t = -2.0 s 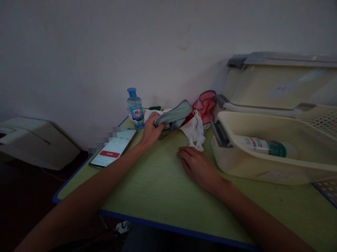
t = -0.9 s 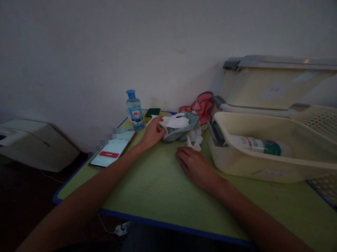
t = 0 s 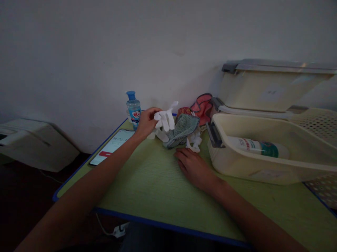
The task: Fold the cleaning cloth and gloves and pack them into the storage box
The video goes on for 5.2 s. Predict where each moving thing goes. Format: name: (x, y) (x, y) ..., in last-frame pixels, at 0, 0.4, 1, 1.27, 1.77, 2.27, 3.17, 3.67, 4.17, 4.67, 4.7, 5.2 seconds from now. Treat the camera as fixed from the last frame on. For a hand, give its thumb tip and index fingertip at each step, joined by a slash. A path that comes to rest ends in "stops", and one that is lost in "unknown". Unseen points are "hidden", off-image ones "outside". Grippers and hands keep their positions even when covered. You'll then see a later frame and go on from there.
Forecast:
grey-green cleaning cloth: (182, 131) (182, 131) (182, 131) (182, 131) (182, 131) (182, 131) (182, 131) (180, 134) (167, 100) (163, 119) stops
white cotton glove: (165, 118) (163, 79) (167, 120) (167, 120) (167, 120) (167, 120) (167, 120) (167, 120) hidden hidden hidden hidden
white cotton glove: (194, 137) (194, 137) (194, 137) (194, 137) (194, 137) (194, 137) (194, 137) (194, 137) (194, 137) (194, 137) (194, 137) (190, 122)
translucent latex glove: (160, 134) (160, 134) (161, 133) (163, 113) (165, 133) (168, 156) (168, 165) (162, 178) stops
left hand: (162, 115)/(163, 113) (160, 77)/(158, 73) (159, 129)/(157, 128) (154, 107)/(154, 106) unknown
right hand: (179, 160)/(174, 159) (180, 160)/(174, 159) (180, 161)/(175, 159) (180, 161)/(174, 157) (180, 162)/(174, 156) (183, 159)/(179, 157) (183, 156)/(174, 158) (180, 171)/(170, 173) (183, 172)/(171, 175) stops

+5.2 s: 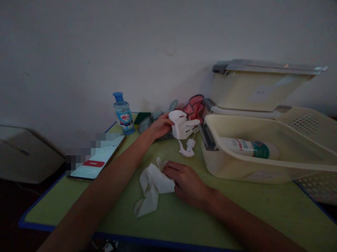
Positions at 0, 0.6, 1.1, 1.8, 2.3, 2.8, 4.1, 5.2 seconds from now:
white cotton glove: (182, 125) (177, 117) (167, 112) (159, 122) stops
translucent latex glove: hidden hidden hidden (190, 126) (190, 126) (190, 126) (190, 126) (192, 115)
pink cleaning cloth: (195, 109) (195, 109) (195, 109) (194, 110) (188, 107) (176, 110) (167, 105) (163, 107)
left hand: (176, 126)/(182, 117) (168, 114)/(174, 103) (156, 109)/(155, 98) (184, 128)/(189, 130) (183, 110)/(185, 97) (167, 109)/(156, 98) (170, 108)/(172, 106) (185, 119)/(193, 112)

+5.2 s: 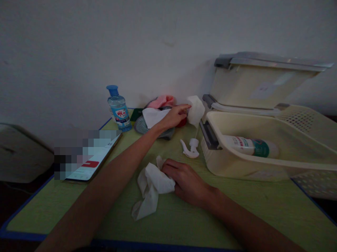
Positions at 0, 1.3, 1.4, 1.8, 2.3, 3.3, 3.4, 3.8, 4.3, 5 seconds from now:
translucent latex glove: (152, 187) (154, 183) (154, 183) (154, 183) (154, 183) (178, 150) (178, 151) (171, 139) (162, 161) (164, 172)
translucent latex glove: (195, 111) (169, 142) (166, 148) (161, 147) (151, 138) (154, 144) (156, 149) (152, 155) (149, 146) (154, 138)
left hand: (185, 116)/(193, 108) (159, 121)/(165, 121) (161, 135)/(164, 129) (162, 138)/(156, 134) (148, 126)/(145, 115) (154, 143)/(159, 135) (157, 150)/(163, 139) (167, 153)/(173, 140) (159, 142)/(160, 144) (168, 146)/(162, 154)
right hand: (174, 179)/(161, 180) (174, 159)/(172, 142) (174, 157)/(171, 149) (175, 157)/(169, 146) (176, 162)/(176, 156) (189, 152)/(190, 142) (187, 151)/(188, 141) (180, 161)/(185, 143) (177, 151)/(179, 139) (179, 151)/(173, 148)

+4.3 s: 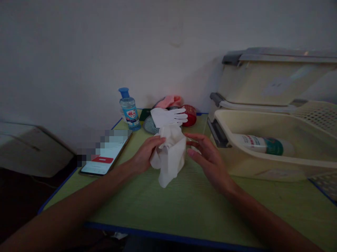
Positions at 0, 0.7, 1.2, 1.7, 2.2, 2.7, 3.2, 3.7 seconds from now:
translucent latex glove: (172, 158) (174, 169) (174, 168) (174, 173) (178, 178) (180, 180) (178, 182) (180, 177)
translucent latex glove: (160, 143) (163, 136) (164, 142) (161, 136) (162, 138) (174, 143) (176, 142) (149, 131)
left hand: (169, 140)/(170, 142) (177, 144)/(171, 151) (165, 137)/(163, 134) (155, 124)/(151, 125) (161, 134)/(164, 128) (173, 145)/(171, 136) (176, 143)/(177, 140) (126, 111)/(142, 104)
right hand: (186, 149)/(188, 137) (188, 149)/(182, 146) (185, 161)/(184, 151) (190, 169)/(180, 158) (180, 164)/(179, 157) (178, 169)/(175, 143) (178, 172)/(173, 139) (180, 160)/(183, 144)

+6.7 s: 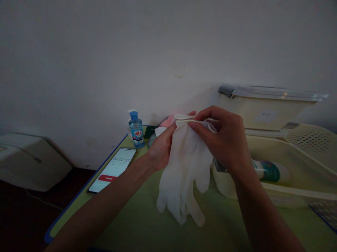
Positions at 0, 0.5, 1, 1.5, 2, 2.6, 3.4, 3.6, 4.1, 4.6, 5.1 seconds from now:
translucent latex glove: (184, 168) (184, 163) (175, 148) (173, 149) (172, 150) (169, 154) (168, 154) (169, 155) (169, 155) (167, 151) (169, 152)
translucent latex glove: (180, 164) (179, 161) (173, 148) (171, 149) (170, 150) (167, 154) (167, 154) (168, 155) (167, 155) (165, 151) (167, 152)
left hand: (180, 121)/(196, 114) (180, 116)/(197, 112) (170, 105)/(181, 102) (175, 110)/(182, 102) (173, 111)/(178, 103) (177, 118)/(187, 116) (177, 118)/(185, 115) (180, 122)/(188, 117) (182, 119)/(190, 116) (180, 112)/(186, 110) (177, 115)/(186, 116)
right hand: (190, 121)/(193, 123) (191, 120)/(195, 121) (199, 118)/(205, 116) (198, 124)/(206, 116) (198, 125)/(202, 122) (200, 137)/(199, 141) unknown

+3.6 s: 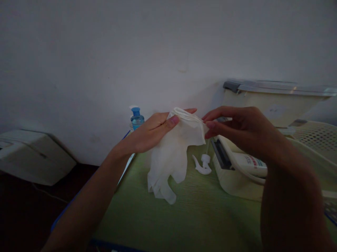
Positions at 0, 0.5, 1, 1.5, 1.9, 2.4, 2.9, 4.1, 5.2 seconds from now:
translucent latex glove: (172, 151) (172, 150) (170, 147) (172, 148) (175, 144) (179, 147) (187, 126) (183, 134) (184, 138)
translucent latex glove: (171, 151) (170, 150) (168, 147) (170, 148) (173, 144) (176, 147) (185, 126) (181, 134) (181, 138)
left hand: (184, 117)/(193, 111) (187, 113)/(194, 111) (184, 106)/(190, 105) (181, 109)/(190, 111) (177, 103)/(175, 112) (175, 107)/(175, 106) (184, 89)/(187, 86) (168, 79)/(162, 79) (174, 80)/(166, 84)
right hand: (202, 124)/(202, 127) (200, 131)/(202, 128) (195, 133)/(205, 127) (207, 125)/(210, 127) (210, 115)/(217, 114) (210, 117)/(200, 102) (199, 98)/(187, 78) (219, 73)/(223, 72) (229, 83)/(256, 66)

